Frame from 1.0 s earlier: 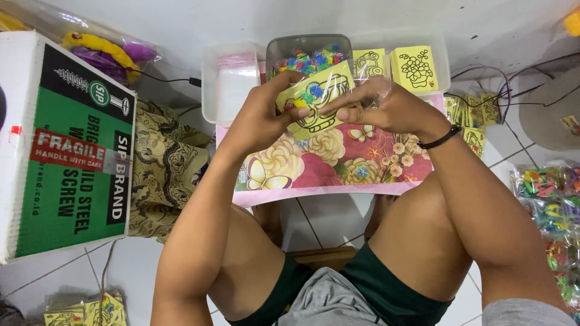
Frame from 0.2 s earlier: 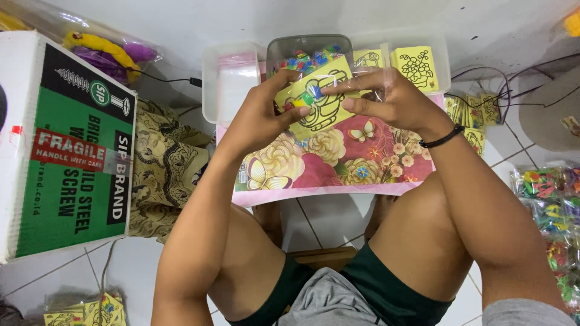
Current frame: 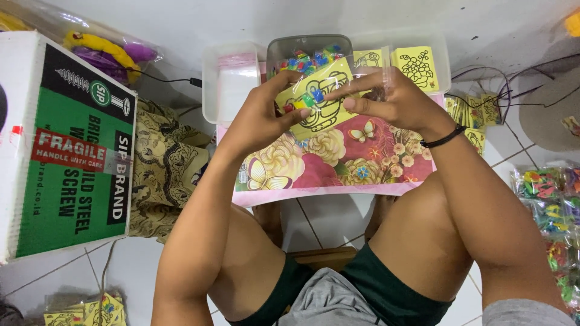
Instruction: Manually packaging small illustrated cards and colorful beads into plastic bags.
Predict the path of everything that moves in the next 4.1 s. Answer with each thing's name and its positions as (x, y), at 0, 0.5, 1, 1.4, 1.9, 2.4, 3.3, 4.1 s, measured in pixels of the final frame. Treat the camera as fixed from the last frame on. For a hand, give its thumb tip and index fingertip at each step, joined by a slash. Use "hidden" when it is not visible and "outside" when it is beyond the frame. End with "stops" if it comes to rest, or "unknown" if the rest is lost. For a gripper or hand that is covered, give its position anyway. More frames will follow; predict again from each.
clear plastic bag with yellow car card and colorful beads: (320, 96) (320, 96) (318, 94) (320, 97) (310, 72) (322, 72) (322, 79) (319, 79)
left hand: (304, 113)/(304, 79) (306, 113)/(304, 82) (303, 108)/(302, 78) (302, 112)/(301, 86) (295, 89)/(288, 69) (307, 91)/(313, 86) (312, 105)/(316, 93) (308, 104)/(312, 92)
right hand: (346, 99)/(333, 94) (343, 105)/(332, 104) (341, 95)/(339, 111) (363, 69)/(348, 106) (342, 110)/(371, 9) (346, 89)/(384, 5) (344, 96)/(359, 21) (350, 91)/(360, 20)

